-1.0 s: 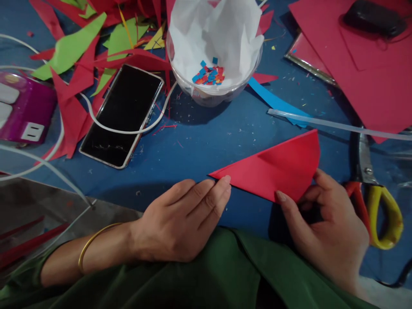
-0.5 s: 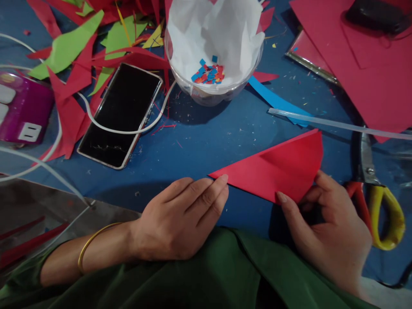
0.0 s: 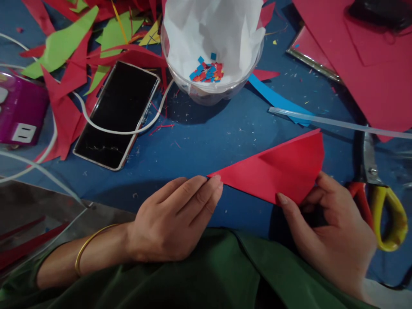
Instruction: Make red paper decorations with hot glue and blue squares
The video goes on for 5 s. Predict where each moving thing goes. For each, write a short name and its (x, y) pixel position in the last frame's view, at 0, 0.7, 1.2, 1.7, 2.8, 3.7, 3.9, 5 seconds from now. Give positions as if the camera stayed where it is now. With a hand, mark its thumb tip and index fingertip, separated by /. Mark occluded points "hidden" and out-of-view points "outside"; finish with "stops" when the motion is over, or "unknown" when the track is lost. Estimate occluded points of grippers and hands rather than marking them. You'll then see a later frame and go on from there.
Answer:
left hand: (210, 203)/(222, 188) (224, 205)/(237, 180) (234, 217)/(233, 178) (242, 227)/(238, 181) (237, 224)/(238, 186) (222, 214)/(219, 178) (258, 237)/(272, 193) (253, 245)/(257, 182)
right hand: (280, 195)/(305, 168) (283, 192)/(302, 166) (285, 190)/(304, 165) (286, 191)/(306, 164) (251, 228)/(255, 195) (263, 231)/(276, 200) (273, 235)/(280, 204) (254, 189)/(291, 143)

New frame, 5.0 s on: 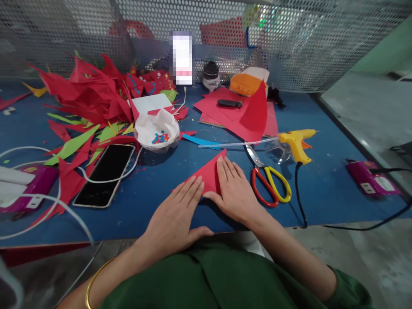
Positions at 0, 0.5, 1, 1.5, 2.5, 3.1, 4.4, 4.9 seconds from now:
folded red paper triangle: (210, 173) (206, 179) (209, 176) (209, 170) (208, 188) (206, 175) stops
scissors with red and yellow handles: (261, 167) (261, 167) (261, 167) (261, 167) (261, 167) (261, 167) (261, 167) (263, 181)
left hand: (213, 233)/(205, 188) (173, 209)/(164, 185) (195, 195)/(199, 187) (196, 175)/(197, 170) unknown
right hand: (202, 192)/(215, 161) (203, 194)/(217, 163) (201, 201)/(212, 165) (215, 169)/(210, 167) (246, 188)/(224, 182) (225, 174)/(226, 181) (267, 182)/(272, 164) (261, 195)/(258, 173)

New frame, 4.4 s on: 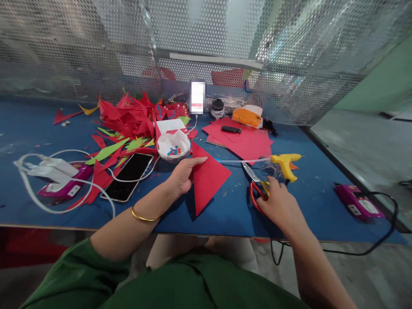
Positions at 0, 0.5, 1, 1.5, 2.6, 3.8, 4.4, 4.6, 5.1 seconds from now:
scissors with red and yellow handles: (256, 181) (256, 189) (236, 175) (238, 174) (238, 185) (230, 194) stops
left hand: (209, 159)/(207, 159) (211, 159)/(211, 161) (215, 162)/(216, 167) (212, 156)/(212, 164) (201, 152)/(192, 168) stops
right hand: (262, 195)/(266, 180) (254, 201)/(253, 184) (224, 184)/(232, 174) (224, 183)/(231, 174) (233, 195)/(228, 180) (222, 202)/(218, 199) (224, 204)/(218, 198) (225, 206)/(219, 195) (224, 203)/(219, 194)

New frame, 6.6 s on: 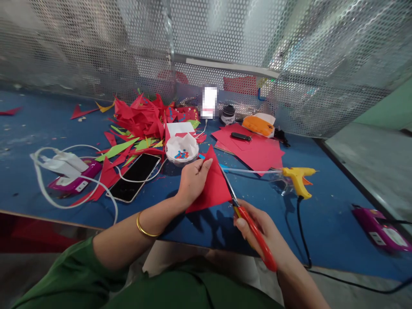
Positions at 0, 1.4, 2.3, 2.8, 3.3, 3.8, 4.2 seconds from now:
folded red paper triangle: (213, 186) (214, 192) (215, 192) (214, 194) (214, 197) (218, 193) (193, 173)
scissors with red and yellow handles: (238, 207) (238, 202) (237, 201) (238, 200) (237, 199) (254, 197) (254, 204)
left hand: (211, 159)/(200, 175) (217, 163)/(211, 178) (219, 164)/(212, 179) (221, 165)/(214, 180) (223, 168)/(217, 183) (221, 165)/(217, 177) (201, 151)/(202, 154)
right hand: (233, 217)/(226, 209) (230, 211)/(226, 204) (229, 205)/(223, 201) (234, 209)/(226, 202) (228, 203)/(224, 201) (248, 203)/(253, 193) (258, 212)/(259, 199)

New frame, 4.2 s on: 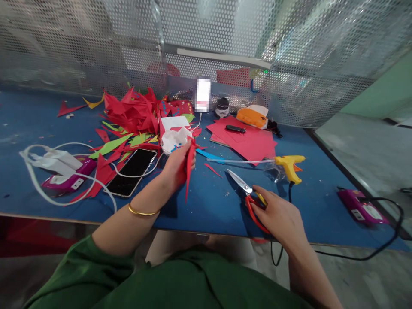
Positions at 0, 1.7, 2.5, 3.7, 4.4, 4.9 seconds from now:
folded red paper triangle: (190, 165) (203, 172) (211, 188) (211, 176) (212, 173) (210, 186)
left hand: (196, 143)/(198, 146) (198, 140)/(201, 154) (217, 158)/(211, 163) (217, 181)/(213, 184) (218, 178)/(212, 181) (207, 173)/(205, 176)
right hand: (253, 199)/(254, 187) (203, 153)/(208, 149) (228, 182)/(230, 182) (206, 196)/(211, 178) (213, 189)/(215, 175) (220, 196)/(215, 183)

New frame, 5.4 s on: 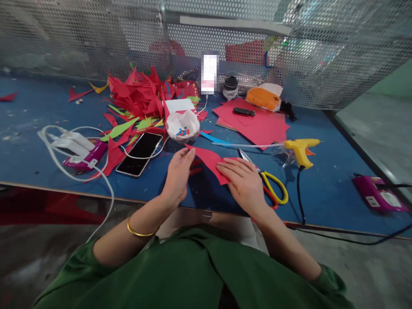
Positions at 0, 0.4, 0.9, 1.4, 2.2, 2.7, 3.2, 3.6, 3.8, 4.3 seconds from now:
folded red paper triangle: (212, 163) (217, 174) (219, 172) (217, 172) (210, 143) (240, 141) (218, 171) stops
left hand: (196, 149)/(195, 148) (211, 161)/(208, 165) (212, 160)/(206, 162) (201, 168)/(204, 171) (208, 159)/(210, 159) (214, 155)/(228, 148) (206, 183)/(211, 182) (205, 183)/(209, 184) (207, 181)/(207, 183) (207, 178)/(202, 181)
right hand: (227, 175)/(212, 168) (233, 162)/(231, 157) (231, 162)/(229, 162) (235, 174)/(226, 172) (209, 172)/(208, 157) (239, 152)/(227, 145) (226, 188)/(218, 183) (226, 184)/(222, 184) (226, 182)/(224, 184) (226, 179)/(230, 184)

